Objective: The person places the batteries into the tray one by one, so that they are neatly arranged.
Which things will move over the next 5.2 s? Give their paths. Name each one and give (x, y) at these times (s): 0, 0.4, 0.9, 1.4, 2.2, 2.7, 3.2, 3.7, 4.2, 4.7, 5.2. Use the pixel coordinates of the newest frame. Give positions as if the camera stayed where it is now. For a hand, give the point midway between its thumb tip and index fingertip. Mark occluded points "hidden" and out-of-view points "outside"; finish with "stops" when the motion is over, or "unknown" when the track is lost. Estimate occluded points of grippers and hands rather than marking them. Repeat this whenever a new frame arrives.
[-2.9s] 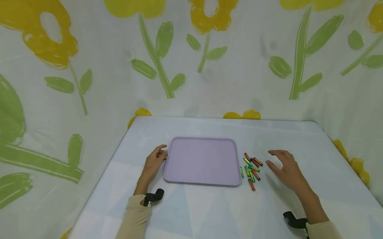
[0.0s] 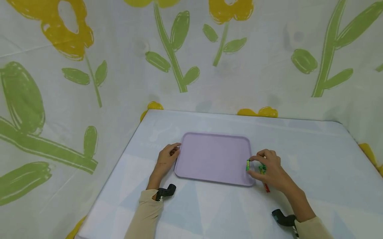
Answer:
green battery: (248, 165) (243, 164) (235, 162) (226, 161) (213, 160) (208, 159) (203, 159) (197, 159) (192, 158) (188, 157) (184, 155)
right hand: (249, 169) (244, 167) (235, 165) (225, 164) (212, 162) (207, 162) (203, 162) (197, 161) (191, 161) (187, 159) (182, 158)

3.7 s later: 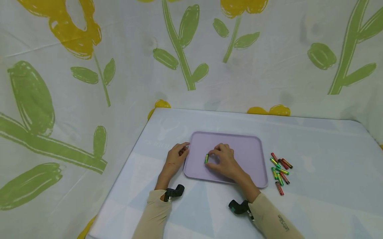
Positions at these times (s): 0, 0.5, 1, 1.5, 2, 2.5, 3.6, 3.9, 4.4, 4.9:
green battery: (206, 159) (201, 158) (197, 156) (192, 155) stops
right hand: (206, 161) (201, 161) (196, 159) (191, 157) (189, 156) (189, 156) (205, 156) (219, 159) (240, 162) (258, 168)

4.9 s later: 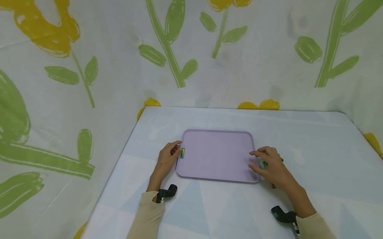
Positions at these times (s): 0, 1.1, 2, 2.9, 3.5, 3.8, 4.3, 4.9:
green battery: (266, 167) (266, 167) (265, 167) (261, 159) (250, 156) (245, 155) (232, 153) (220, 152)
right hand: (250, 163) (265, 168) (264, 169) (260, 162) (250, 160) (244, 159) (231, 156) (219, 156)

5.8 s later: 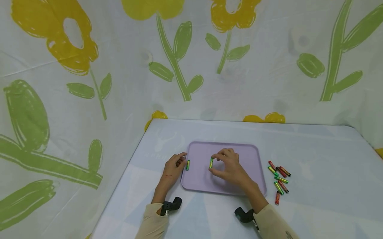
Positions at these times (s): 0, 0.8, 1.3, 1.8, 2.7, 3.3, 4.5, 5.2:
green battery: (211, 163) (203, 164) (199, 164) (196, 164) (191, 165) stops
right hand: (209, 166) (201, 167) (197, 167) (193, 167) (189, 167) (189, 166) (201, 163) (222, 166)

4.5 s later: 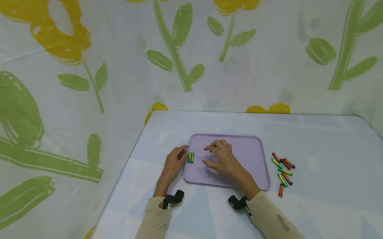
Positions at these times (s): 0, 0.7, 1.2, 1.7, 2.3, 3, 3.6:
right hand: (203, 157) (225, 160) (239, 160) (250, 161) (266, 164) (278, 172) (281, 181)

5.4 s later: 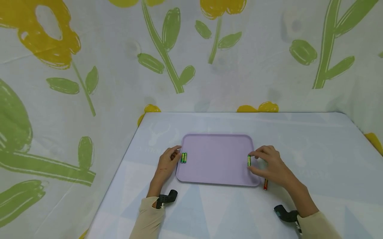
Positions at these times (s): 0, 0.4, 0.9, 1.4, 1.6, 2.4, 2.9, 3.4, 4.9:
green battery: (249, 161) (236, 158) (223, 156) (211, 155) (208, 155) (198, 156) (194, 156) (191, 156) (188, 157)
right hand: (249, 164) (235, 162) (222, 158) (209, 158) (206, 158) (196, 159) (192, 158) (189, 159) (187, 156)

